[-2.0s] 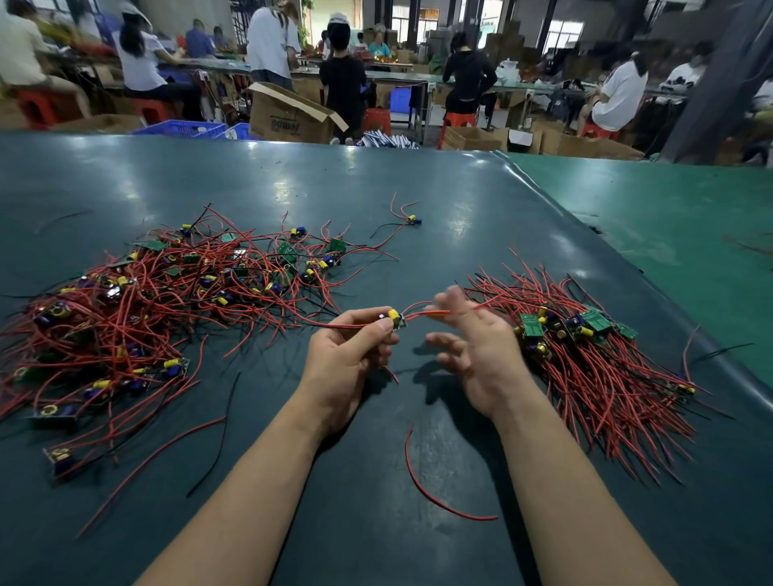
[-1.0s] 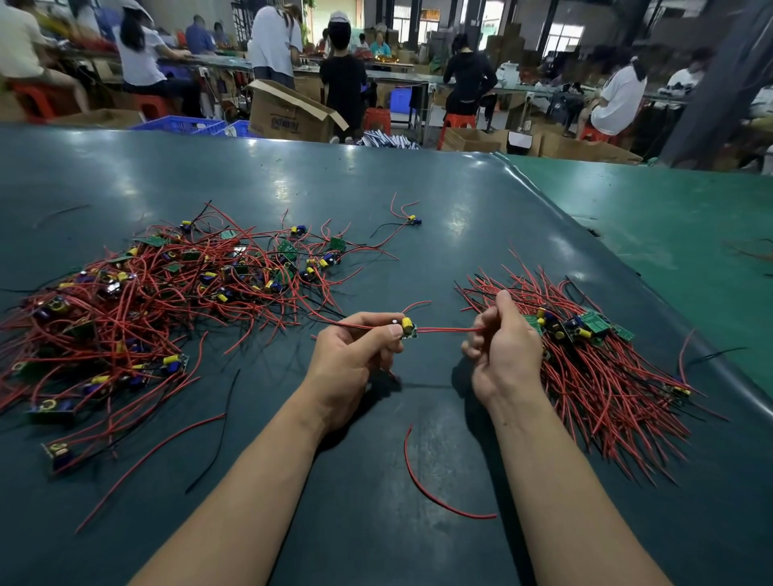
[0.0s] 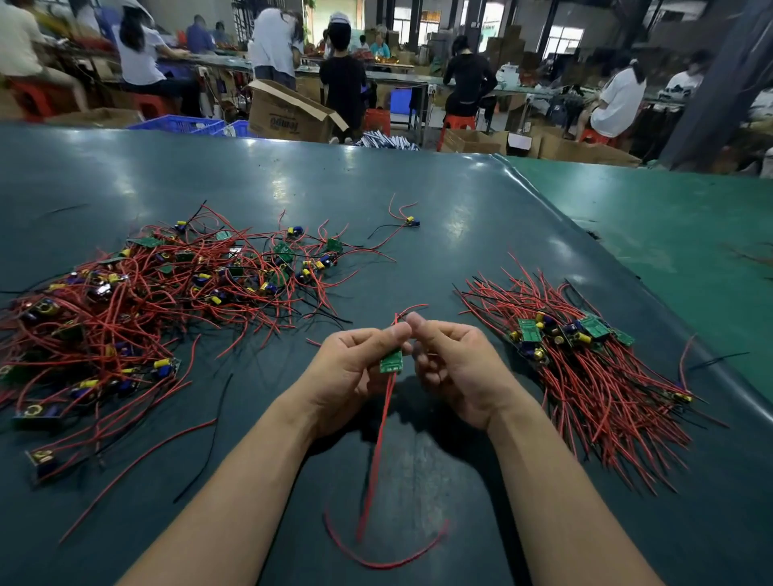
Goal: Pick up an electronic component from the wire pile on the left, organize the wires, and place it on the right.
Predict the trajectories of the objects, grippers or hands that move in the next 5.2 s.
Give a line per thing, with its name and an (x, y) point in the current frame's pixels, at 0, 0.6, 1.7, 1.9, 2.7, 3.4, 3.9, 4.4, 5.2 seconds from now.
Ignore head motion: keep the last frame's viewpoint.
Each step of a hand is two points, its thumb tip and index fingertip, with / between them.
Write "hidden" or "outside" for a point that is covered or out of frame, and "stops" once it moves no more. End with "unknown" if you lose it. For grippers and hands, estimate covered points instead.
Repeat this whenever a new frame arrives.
small circuit board with red and black wires: (391, 359) (398, 367) (397, 386) (398, 385) (451, 298) (500, 318) (530, 330) stops
left hand: (409, 331)/(417, 352) (413, 330)/(430, 370) (426, 365)/(423, 400) (426, 359)/(426, 397) (366, 312)/(380, 306) (352, 314)/(357, 313) (330, 326)/(325, 337) (141, 325)/(134, 306) (224, 363)/(227, 357)
right hand: (405, 321)/(395, 341) (407, 329)/(393, 342) (462, 299)/(457, 297) (466, 301)/(458, 294) (456, 289)/(473, 304) (506, 298)/(489, 320) (425, 313)/(422, 344) (419, 319)/(418, 350) (417, 321)/(417, 352)

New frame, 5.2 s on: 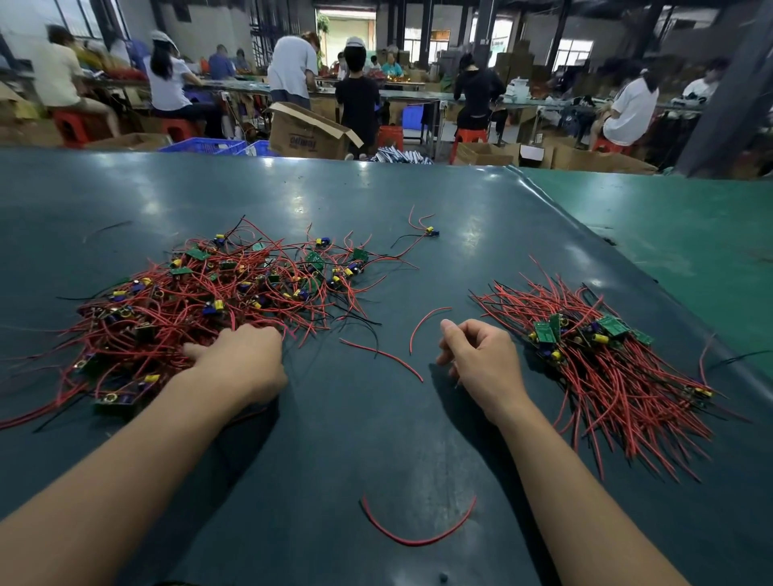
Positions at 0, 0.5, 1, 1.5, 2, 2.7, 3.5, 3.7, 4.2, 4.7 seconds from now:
small circuit board with red and black wires: hidden hidden hidden hidden (383, 331) (444, 307) (417, 322) (424, 330) stops
left hand: (268, 361)/(269, 355) (228, 306)/(212, 293) (240, 303)/(232, 305) (276, 203)/(271, 202) (418, 248)/(416, 252) (433, 334)/(431, 355) (419, 332)/(418, 331) (422, 337)/(423, 337) (416, 332)/(415, 337) (415, 334)/(418, 339)
right hand: (444, 321)/(444, 350) (442, 323)/(443, 351) (441, 324)/(444, 351) (441, 323)/(444, 353) (412, 334)/(403, 320) (453, 309)/(456, 308) (420, 331)/(412, 321) (427, 317)/(422, 319) (429, 316)/(421, 321) (490, 303)/(473, 306)

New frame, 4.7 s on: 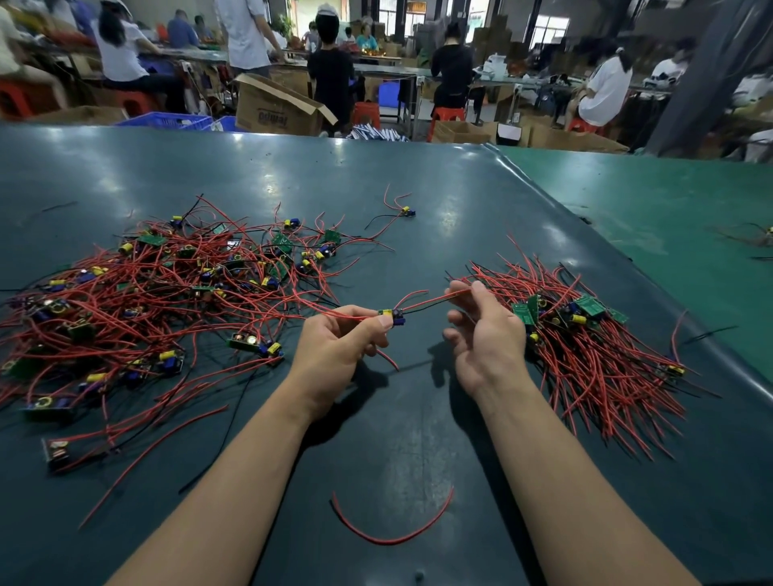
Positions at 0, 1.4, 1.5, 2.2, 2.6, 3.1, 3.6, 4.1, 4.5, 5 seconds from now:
small circuit board with red and black wires: (393, 318) (388, 314) (380, 311) (392, 310) (393, 314) (389, 305) (393, 304) (396, 303) (389, 300) (402, 307)
left hand: (388, 320)/(391, 325) (380, 314)/(382, 323) (371, 309)/(373, 317) (398, 317)/(383, 308) (402, 327)/(394, 310) (401, 319)/(389, 293) (396, 314)/(386, 293) (389, 312)/(380, 294) (380, 308)/(368, 292) (398, 317)/(388, 300)
right hand: (466, 285)/(449, 288) (474, 277)/(465, 282) (477, 281)/(467, 287) (395, 304)/(386, 296) (427, 286)/(412, 297) (402, 303)/(397, 308) (430, 288)/(418, 292) (489, 269)/(474, 277) (396, 298)/(394, 308) (492, 275)/(473, 281)

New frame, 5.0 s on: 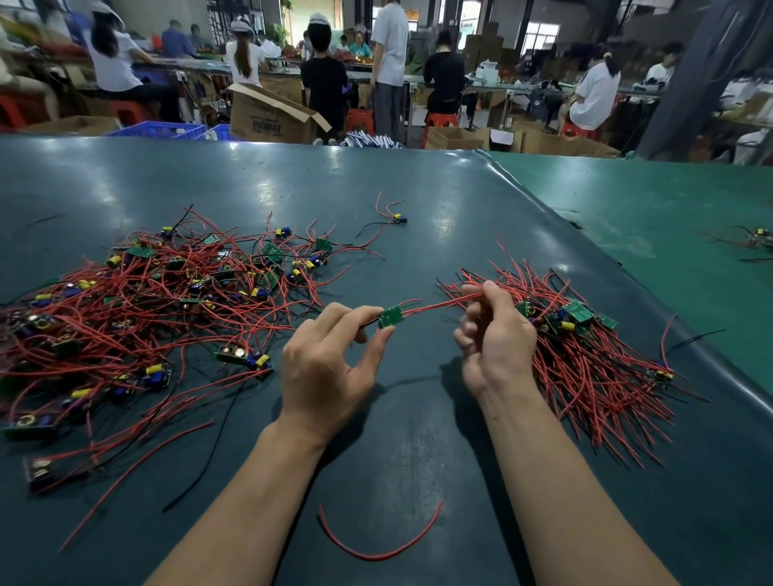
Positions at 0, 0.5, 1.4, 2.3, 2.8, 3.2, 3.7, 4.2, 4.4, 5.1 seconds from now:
small circuit board with red and black wires: (390, 317) (374, 304) (522, 316) stops
small circuit board with red and black wires: (232, 354) (232, 354) (232, 354) (232, 354) (283, 342) (325, 332) (379, 320) (382, 306) (374, 317) (387, 326)
left hand: (386, 327)/(376, 310) (368, 315)/(357, 298) (351, 317)/(348, 320) (234, 312)/(222, 320) (244, 304)/(239, 306) (347, 252)/(344, 237) (377, 331)/(376, 309) (331, 294)/(332, 297) (387, 327)/(380, 314) (390, 335)/(391, 324)
right hand: (481, 283)/(462, 289) (430, 278)/(409, 298) (503, 293)/(477, 295) (434, 300)/(419, 316) (427, 304)/(413, 322) (406, 298)/(385, 323) (387, 315)/(381, 314) (408, 302)/(401, 305) (398, 306)/(389, 307) (471, 276)/(464, 299)

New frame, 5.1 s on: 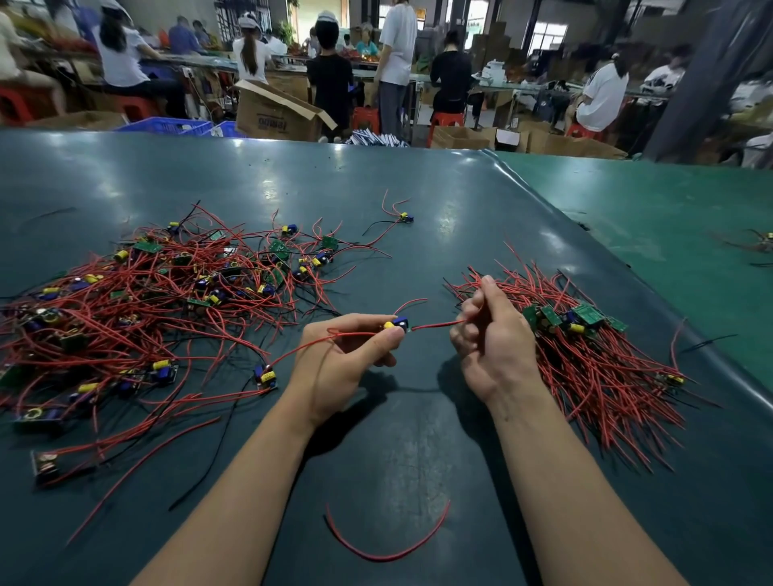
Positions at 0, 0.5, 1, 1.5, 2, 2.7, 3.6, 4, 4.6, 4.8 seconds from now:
small circuit board with red and black wires: (396, 325) (388, 317) (398, 324) (402, 327) (388, 318) (368, 304) (397, 346) (394, 352) stops
left hand: (397, 334)/(399, 323) (395, 337)/(388, 310) (402, 340)/(395, 313) (403, 344)/(398, 317) (393, 334)/(387, 311) (368, 306)/(366, 305) (401, 330)/(396, 340) (405, 330)/(387, 347) (404, 334)/(379, 350) (412, 340)/(381, 354)
right hand: (480, 276)/(473, 299) (418, 298)/(404, 310) (448, 297)/(439, 294) (498, 285)/(479, 294) (414, 297)/(405, 319) (483, 291)/(471, 298) (400, 316)/(390, 322) (447, 291)/(436, 304) (467, 283)/(451, 299) (467, 287)/(476, 314)

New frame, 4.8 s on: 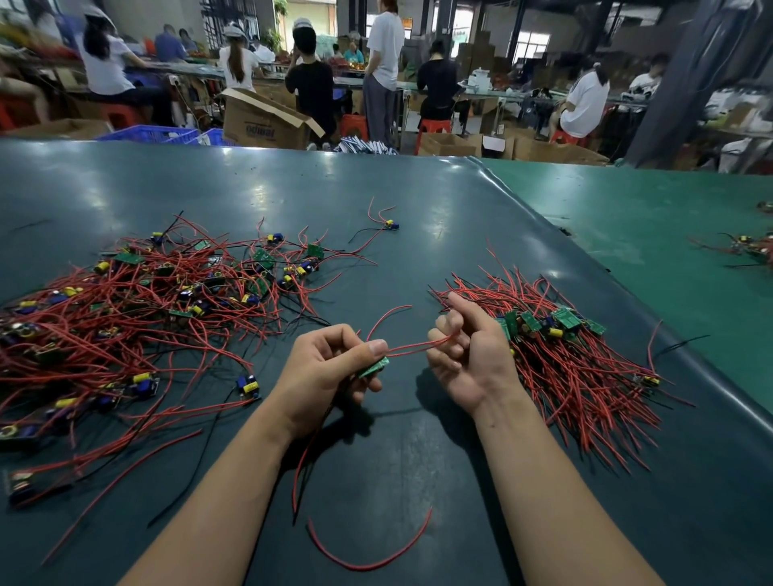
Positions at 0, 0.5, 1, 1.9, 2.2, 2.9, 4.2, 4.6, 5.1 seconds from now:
small circuit board with red and black wires: (374, 366) (371, 353) (377, 362) (379, 370) (361, 335) (369, 336) (542, 344) (519, 325) (521, 336)
left hand: (393, 349)/(363, 362) (378, 332)/(363, 352) (386, 341)/(361, 356) (391, 348)/(365, 362) (360, 320)/(360, 332) (367, 327)/(368, 334) (324, 314)/(329, 307) (327, 317)/(332, 311) (361, 338)/(366, 327)
right hand: (449, 294)/(457, 320) (392, 323)/(380, 327) (413, 308)/(400, 310) (466, 295)/(460, 316) (415, 298)/(402, 326) (448, 284)/(428, 299) (525, 316)/(490, 309) (470, 327)/(472, 314) (453, 319)/(446, 309)

